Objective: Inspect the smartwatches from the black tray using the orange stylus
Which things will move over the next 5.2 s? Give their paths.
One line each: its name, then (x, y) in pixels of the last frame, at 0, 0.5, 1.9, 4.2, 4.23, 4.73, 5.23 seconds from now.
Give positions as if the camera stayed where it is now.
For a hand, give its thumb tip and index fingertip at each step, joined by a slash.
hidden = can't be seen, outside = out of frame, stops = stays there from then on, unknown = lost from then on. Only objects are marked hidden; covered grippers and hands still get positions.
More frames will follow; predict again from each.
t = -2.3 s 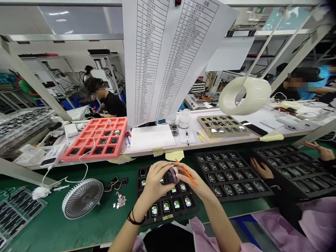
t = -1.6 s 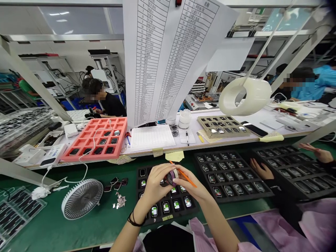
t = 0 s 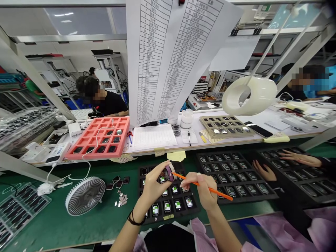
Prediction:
orange stylus: (205, 187) (197, 181) (161, 178) (155, 180) (156, 181) (173, 182) (176, 182)
purple smartwatch: (168, 174) (167, 173) (153, 172) stops
purple smartwatch: hidden hidden (154, 177) (153, 180) (153, 180) (166, 180) (168, 180)
left hand: (170, 177)/(171, 163) (167, 174)/(170, 161) (144, 182)/(146, 179) unknown
right hand: (198, 174)/(182, 184) (190, 170)/(176, 180) (157, 176)/(158, 179) (152, 176)/(152, 177) (153, 175)/(152, 177) (169, 176)/(166, 177) (169, 178)/(168, 176)

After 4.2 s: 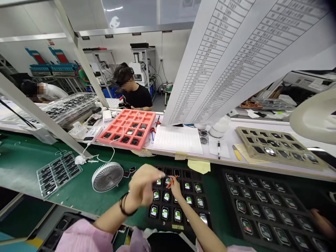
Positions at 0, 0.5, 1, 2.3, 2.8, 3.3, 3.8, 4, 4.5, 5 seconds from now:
orange stylus: (171, 183) (191, 192) (196, 194) (206, 182) (207, 188) (207, 189) (208, 189) (211, 190) (205, 190) (206, 189)
purple smartwatch: (158, 182) (158, 181) (159, 181) (176, 172) (174, 176) (174, 175) (173, 174) (167, 179) (170, 172) (172, 175)
purple smartwatch: (168, 181) (183, 188) (187, 188) (193, 176) (191, 183) (190, 185) (193, 183) (197, 187) (191, 180) (192, 184)
left hand: (151, 173)/(157, 171) (162, 178)/(159, 177) (162, 183)/(160, 179) (181, 177)/(176, 165) (179, 178)/(176, 170) (175, 176)/(175, 169) (178, 186)/(172, 166) (173, 193)/(170, 167) (176, 179)/(171, 166) (173, 176)/(172, 168)
right hand: (170, 176)/(168, 178) (188, 184)/(184, 183) (189, 187)/(187, 184) (194, 180)/(193, 169) (196, 182)/(190, 174) (195, 183)/(190, 175) (194, 189)/(192, 175) (195, 195)/(193, 175) (191, 188)/(190, 174) (193, 183)/(191, 176)

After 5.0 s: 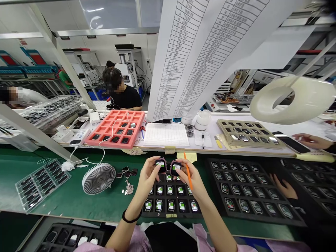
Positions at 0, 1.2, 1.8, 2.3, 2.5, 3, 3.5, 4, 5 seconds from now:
left hand: (160, 164)/(159, 158) (163, 165)/(161, 159) (165, 167)/(161, 157) (163, 164)/(163, 165) (164, 166)/(163, 163) (163, 164)/(161, 164) (167, 169)/(163, 161) stops

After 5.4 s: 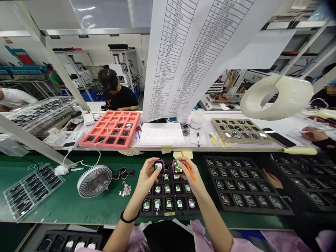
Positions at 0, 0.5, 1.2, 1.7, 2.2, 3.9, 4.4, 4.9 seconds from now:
orange stylus: (188, 167) (187, 166) (188, 166) (189, 166) (189, 166) hidden (204, 176) (203, 181)
purple smartwatch: (159, 167) (158, 166) (159, 166) (159, 167) (160, 165) (164, 189) (163, 172) (167, 173)
purple smartwatch: (177, 167) (176, 165) (178, 165) (180, 166) (181, 166) (168, 186) (168, 170) (171, 171)
left hand: (160, 166)/(159, 160) (160, 165)/(158, 160) (160, 165)/(158, 159) (160, 165)/(159, 160) (166, 171)/(160, 160) (173, 194)/(172, 176) (168, 177)/(167, 161) (169, 177)/(169, 162)

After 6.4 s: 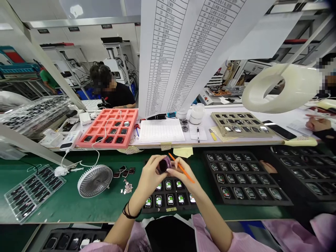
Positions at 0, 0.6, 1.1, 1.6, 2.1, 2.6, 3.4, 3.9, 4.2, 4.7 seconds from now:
orange stylus: (182, 168) (191, 174) (191, 173) (191, 170) (193, 172) (187, 172) (180, 167) (178, 169) (179, 168) (192, 172)
purple smartwatch: (162, 166) (166, 167) (166, 166) (156, 162) (159, 166) (149, 172) stops
purple smartwatch: (167, 163) (173, 166) (174, 166) (177, 164) (180, 164) (158, 173) (158, 173) (158, 173) (158, 173) hidden
purple smartwatch: hidden hidden hidden hidden hidden (176, 170) (176, 170) (176, 169) (176, 168) (188, 168)
left hand: (164, 168)/(167, 156) (175, 175)/(170, 157) (175, 175)/(170, 157) (159, 157)/(157, 154) (152, 157)/(160, 158) (150, 168)/(151, 167) (165, 173)/(166, 171) (171, 169)/(168, 167) (172, 169)/(171, 168) (175, 173)/(172, 167)
right hand: (170, 166)/(178, 167) (176, 171)/(187, 173) (177, 170)/(187, 174) (178, 164)/(187, 170) (179, 164)/(188, 171) (181, 164)/(186, 171) (175, 167)/(176, 167) (172, 168)/(173, 166) (175, 165)/(175, 166) (186, 169)/(186, 167)

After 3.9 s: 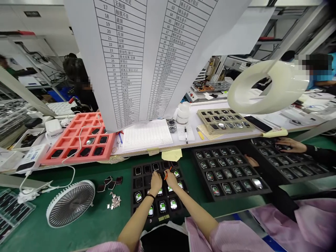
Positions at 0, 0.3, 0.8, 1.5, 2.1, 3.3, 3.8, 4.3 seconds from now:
orange stylus: (168, 174) (169, 173) (182, 179) (196, 182) (196, 189) (218, 199) (197, 190) (195, 191)
silver smartwatch: (158, 176) (157, 176) (160, 177) (170, 185) (162, 194) hidden (159, 189) (158, 190)
purple smartwatch: (166, 174) (166, 174) (177, 177) (185, 184) (181, 198) (225, 227) (182, 191) (179, 194)
left hand: (161, 175)/(158, 173) (162, 174)/(161, 173) (165, 181)/(162, 173) (166, 178)/(168, 173) (163, 188)/(164, 177) unknown
right hand: (162, 173)/(163, 171) (165, 170)/(165, 171) (176, 178)/(175, 174) (185, 177)/(180, 173) (184, 189)/(180, 178) (216, 234)/(195, 187) (183, 190)/(182, 172) (181, 189)/(179, 176)

